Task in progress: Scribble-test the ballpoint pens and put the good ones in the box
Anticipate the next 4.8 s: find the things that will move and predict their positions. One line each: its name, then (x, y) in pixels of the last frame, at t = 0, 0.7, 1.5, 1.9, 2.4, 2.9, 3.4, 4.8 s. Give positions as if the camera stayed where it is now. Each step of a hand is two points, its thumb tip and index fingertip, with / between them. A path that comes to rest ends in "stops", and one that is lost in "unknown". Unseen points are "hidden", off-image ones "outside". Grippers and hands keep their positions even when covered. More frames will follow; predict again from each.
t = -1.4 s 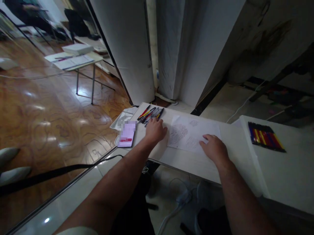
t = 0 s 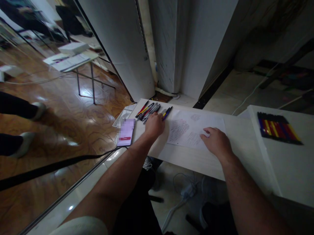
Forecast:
blue ballpoint pen (barrel): (166, 114) (167, 115) (164, 115) (164, 116) (180, 119) (193, 128) stops
black pen grip section: (170, 109) (171, 109) (167, 109) (167, 110) (187, 109) (206, 124) stops
left hand: (163, 121)/(163, 119) (164, 122)/(161, 121) (162, 121)/(161, 120) (163, 121)/(162, 121) (177, 123)/(177, 123) (188, 133)/(187, 131) (189, 133)/(188, 131) (190, 133)/(187, 134)
right hand: (202, 134)/(203, 130) (202, 134)/(203, 130) (202, 134)/(203, 130) (201, 135)/(202, 130) (201, 128)/(201, 125) (210, 120)/(209, 122) (210, 120)/(211, 123) (211, 121)/(209, 120)

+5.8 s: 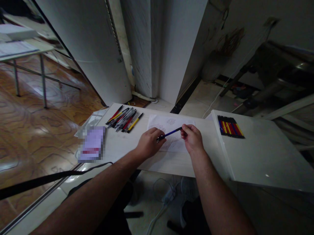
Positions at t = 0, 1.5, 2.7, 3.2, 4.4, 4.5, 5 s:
right hand: (182, 126)/(184, 128) (182, 125)/(182, 125) (180, 126)/(181, 125) (180, 126)/(181, 123) (179, 127)/(177, 126) (179, 127)/(178, 125) (176, 127)/(178, 128)

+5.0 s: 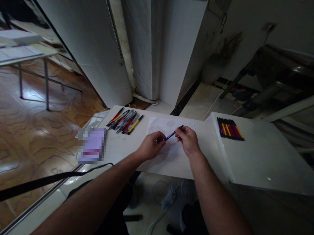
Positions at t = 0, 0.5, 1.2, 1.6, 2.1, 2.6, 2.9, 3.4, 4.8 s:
blue ballpoint pen (barrel): (168, 137) (167, 137) (166, 137) (166, 136) (165, 136) (162, 132) (159, 133) (158, 134) (152, 132)
black pen grip section: (180, 128) (180, 127) (184, 125) (184, 124) (195, 122) (194, 122) (194, 123) (193, 123) (180, 124)
thin pen ink refill: hidden hidden hidden (175, 131) (181, 128) (180, 129) (180, 130) (179, 130) (168, 132)
left hand: (165, 142)/(165, 140) (164, 142)/(165, 140) (163, 141)/(165, 139) (163, 141)/(164, 140) (161, 140)/(163, 138) (160, 137)/(160, 135) (159, 135)/(158, 134) (158, 135)/(157, 135) (160, 140)/(162, 140)
right hand: (176, 129)/(178, 130) (174, 131)/(175, 129) (178, 127)/(179, 126) (179, 127)/(179, 126) (189, 123)/(189, 123) (189, 123)/(189, 123) (188, 124)/(188, 123) (187, 124)/(187, 124) (176, 126)/(174, 125)

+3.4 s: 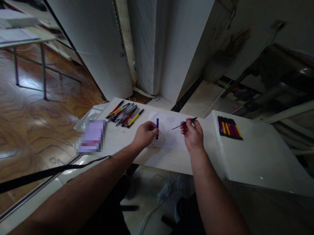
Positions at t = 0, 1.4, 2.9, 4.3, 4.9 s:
blue ballpoint pen (barrel): (158, 129) (151, 126) hidden (152, 125) (150, 128)
black pen grip section: (193, 119) (180, 120) hidden hidden hidden
thin pen ink refill: (179, 126) (168, 127) (163, 130) (165, 131) (163, 129)
left hand: (158, 130)/(156, 129) (160, 135)/(161, 135) (159, 134)/(158, 134) (152, 130)/(152, 130) (160, 136)/(159, 136)
right hand: (187, 120)/(188, 120) (176, 121)/(175, 120) (164, 126)/(165, 126) (162, 131)/(162, 131) (158, 131)/(160, 134)

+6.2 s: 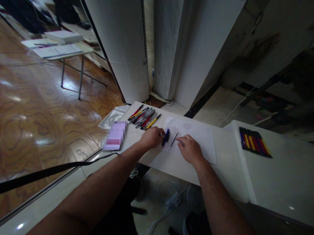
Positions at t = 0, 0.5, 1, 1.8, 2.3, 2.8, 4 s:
right hand: (179, 143)/(176, 139) (186, 141)/(184, 137) (189, 140)/(188, 137) (193, 140)/(189, 138) (191, 143)/(187, 139) (190, 142)/(187, 139) (195, 141)/(196, 137)

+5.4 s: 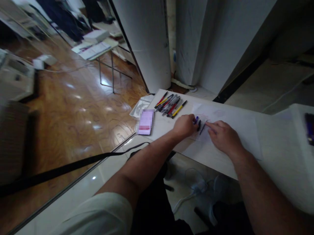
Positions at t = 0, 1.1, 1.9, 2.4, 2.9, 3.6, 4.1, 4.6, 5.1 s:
blue ballpoint pen (barrel): (196, 121) (194, 121) (193, 120) (195, 113) (199, 114) (198, 115) (198, 116) (198, 115) (200, 116)
thin pen ink refill: (203, 127) (204, 129) (212, 134) (214, 127) (213, 126) (221, 121) (222, 121) (222, 126) (228, 118)
left hand: (197, 126)/(194, 122) (195, 127)/(193, 123) (194, 126)/(191, 122) (195, 118)/(194, 117) (198, 117)/(199, 115) (196, 116)/(199, 113) (198, 116)/(199, 113) (197, 115)/(200, 113) (197, 117)/(201, 116)
right hand: (210, 130)/(205, 123) (209, 130)/(204, 125) (211, 131)/(212, 128) (214, 129)/(213, 127) (215, 129)/(213, 127) (220, 125)/(217, 122) (222, 125)/(218, 123) (222, 123)/(219, 123) (233, 113)/(233, 117)

